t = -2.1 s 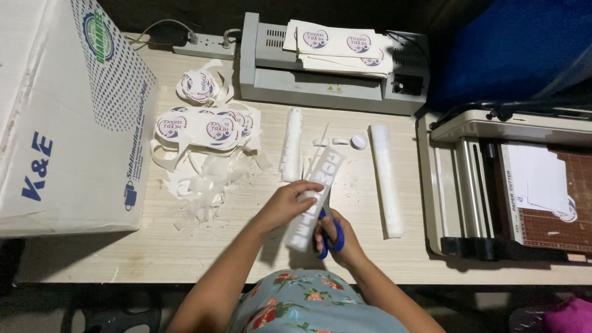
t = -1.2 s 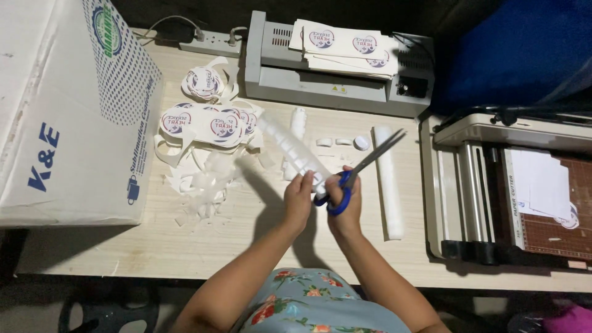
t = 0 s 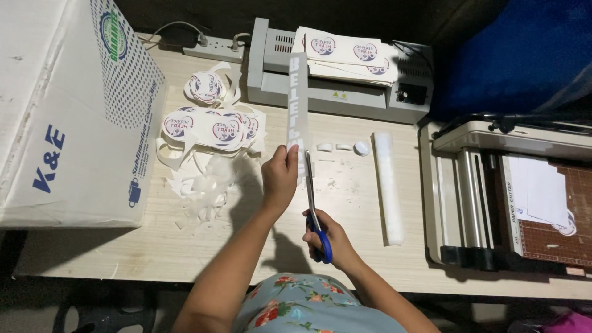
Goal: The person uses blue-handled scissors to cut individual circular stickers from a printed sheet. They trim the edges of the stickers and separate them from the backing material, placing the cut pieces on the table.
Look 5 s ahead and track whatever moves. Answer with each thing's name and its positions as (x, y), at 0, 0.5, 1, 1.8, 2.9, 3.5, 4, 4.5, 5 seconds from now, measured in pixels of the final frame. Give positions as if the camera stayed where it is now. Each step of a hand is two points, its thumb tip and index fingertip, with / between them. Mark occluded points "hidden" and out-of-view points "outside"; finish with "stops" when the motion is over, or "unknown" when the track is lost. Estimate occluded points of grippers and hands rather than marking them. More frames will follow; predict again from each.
blue-handled scissors: (312, 205) (319, 201) (328, 198) (339, 195) (348, 197) (321, 142) (315, 123) (325, 146) (347, 150)
translucent lettered strip: (298, 122) (313, 129) (325, 140) (333, 165) (319, 177) (293, 164) (296, 142) stops
left hand: (296, 148)/(293, 162) (309, 158)/(302, 175) (320, 168)/(311, 185) (327, 192)/(326, 201) (302, 196)/(303, 197) (297, 139)/(307, 128) (291, 141)/(288, 136) (306, 151)/(310, 143) (300, 203)/(308, 189)
right hand: (302, 233)/(302, 216) (309, 228)/(308, 210) (321, 221)/(317, 206) (333, 213)/(327, 197) (357, 202)/(335, 201) (303, 155)/(309, 147) (302, 131)/(312, 123) (332, 164)/(336, 144) (344, 168)/(353, 149)

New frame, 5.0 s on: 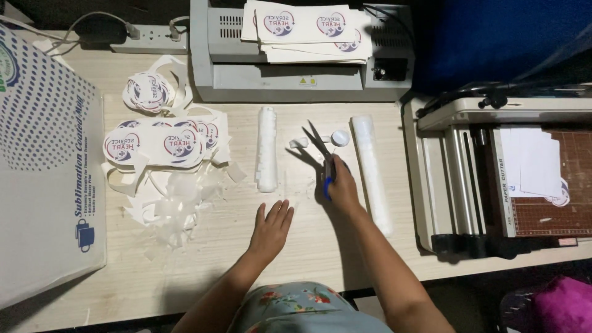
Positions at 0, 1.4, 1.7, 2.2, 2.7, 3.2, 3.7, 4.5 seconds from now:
blue-handled scissors: (327, 155) (377, 172) (387, 166) (396, 172) (380, 179) (336, 175) (339, 160) (295, 237)
translucent lettered strip with 2026: (372, 174) (372, 174) (370, 152) (360, 197) (315, 196) (283, 207) (225, 179) (213, 197)
left hand: (282, 225)/(289, 208) (339, 211)/(341, 187) (332, 214)/(330, 190) (337, 207)/(337, 182) (312, 185)/(320, 185) (280, 212)/(290, 214) (279, 226)/(288, 215) (277, 190)/(276, 178)
right hand: (327, 177)/(333, 153) (375, 190)/(385, 168) (384, 182)/(393, 166) (375, 183)/(390, 174) (352, 191)/(361, 173) (315, 194)/(325, 174) (314, 181)/(329, 159) (298, 287)/(284, 233)

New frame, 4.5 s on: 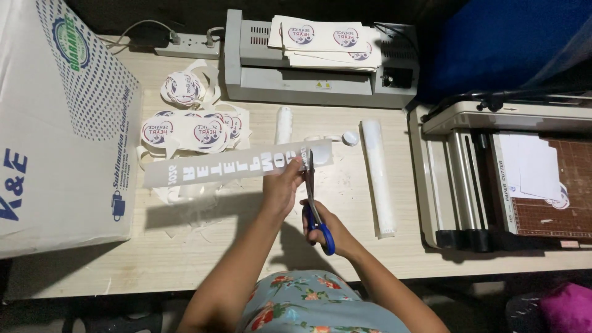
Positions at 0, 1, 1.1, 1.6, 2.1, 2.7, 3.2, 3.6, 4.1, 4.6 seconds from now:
blue-handled scissors: (311, 201) (315, 199) (315, 197) (319, 204) (366, 168) (351, 146) (319, 209) (329, 196) stops
translucent lettered strip with 2026: (240, 166) (235, 171) (236, 175) (226, 176) (260, 179) stops
small film piece with round white sticker: hidden hidden hidden (293, 156) (341, 170) (332, 174) (310, 152) (317, 160) stops
left hand: (298, 159)/(297, 151) (303, 164)/(304, 162) (305, 166)/(305, 165) (281, 159)/(280, 158) (316, 182)/(317, 184) (334, 178)/(333, 180) (311, 154)/(312, 160) (324, 164)/(325, 161) (326, 166)/(327, 164) (328, 167)/(329, 166)
right hand: (313, 237)/(300, 202) (307, 227)/(305, 205) (307, 224)/(305, 203) (314, 225)/(306, 206) (344, 173)/(357, 164) (336, 171)/(340, 151) (306, 250)/(308, 203) (328, 239)/(316, 193) (329, 240)/(318, 193) (332, 241)/(319, 194)

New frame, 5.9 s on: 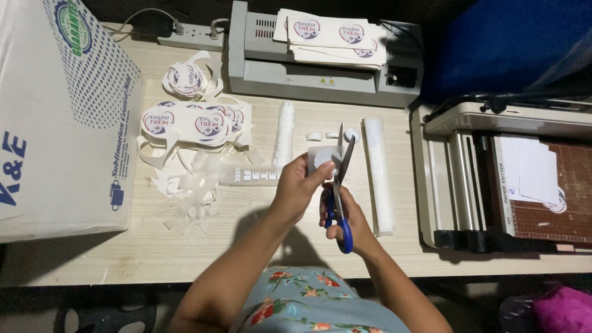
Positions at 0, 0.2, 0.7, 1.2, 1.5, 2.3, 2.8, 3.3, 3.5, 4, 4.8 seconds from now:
blue-handled scissors: (336, 188) (339, 187) (340, 186) (343, 186) (346, 186) (348, 188) (347, 188) (371, 160) (371, 150) (330, 200) (328, 204)
small film piece with round white sticker: (323, 159) (327, 159) (328, 160) (330, 161) (330, 161) (334, 161) (334, 165) (334, 177) (336, 159) (304, 133) (299, 128)
left hand: (331, 165)/(332, 165) (333, 165)/(336, 162) (335, 165)/(338, 161) (337, 167)/(341, 164) (336, 169)/(341, 164) (337, 171)/(339, 172) (337, 168)/(340, 167) (335, 176)/(332, 175) (333, 166)/(330, 159) (305, 138)/(308, 143) (300, 134)/(303, 136)
right hand: (332, 234)/(322, 186) (339, 237)/(325, 183) (340, 235)/(322, 185) (340, 237)/(327, 183) (337, 235)/(332, 184) (351, 240)/(333, 190) (350, 237)/(330, 189) (341, 186)/(354, 155) (341, 168)/(352, 145) (343, 241)/(315, 207) (346, 243)/(313, 214)

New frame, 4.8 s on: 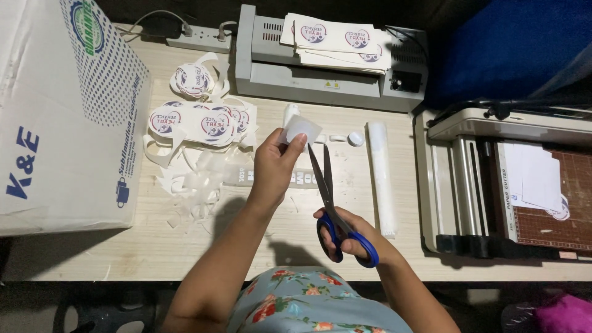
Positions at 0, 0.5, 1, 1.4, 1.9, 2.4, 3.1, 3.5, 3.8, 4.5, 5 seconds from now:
blue-handled scissors: (329, 205) (330, 204) (339, 187) (342, 183) (343, 183) (341, 184) (346, 186) (346, 185) (349, 185) (351, 190) (339, 190)
small film piece with round white sticker: (302, 130) (308, 135) (327, 148) (332, 150) (332, 153) (330, 155) (331, 154) (335, 156) (334, 156) (330, 156) (323, 155)
left hand: (303, 136)/(306, 138) (310, 139)/(309, 148) (329, 155)/(329, 154) (332, 158)/(335, 157) (335, 160)/(338, 159) (336, 163)/(338, 166) (333, 164)/(339, 161) (338, 164)/(342, 164) (337, 165)/(342, 163) (333, 166)/(336, 165) (331, 159)/(332, 160)
right hand: (348, 244)/(315, 215) (352, 243)/(316, 216) (337, 228)/(321, 188) (337, 230)/(325, 183) (333, 230)/(324, 182) (335, 231)/(326, 181) (333, 233)/(330, 186) (343, 234)/(328, 186) (348, 237)/(331, 184) (350, 239)/(336, 192) (336, 234)/(325, 195)

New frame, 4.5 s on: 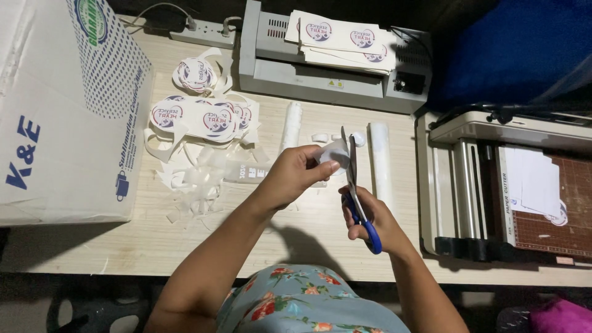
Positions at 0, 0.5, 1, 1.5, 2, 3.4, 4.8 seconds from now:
blue-handled scissors: (353, 190) (341, 189) (346, 186) (345, 187) (349, 187) (353, 189) (343, 186)
right hand: (351, 239)/(338, 191) (338, 234)/(327, 194) (348, 240)/(332, 186) (350, 239)/(328, 185) (349, 237)/(334, 185) (359, 244)/(336, 192) (343, 229)/(330, 190)

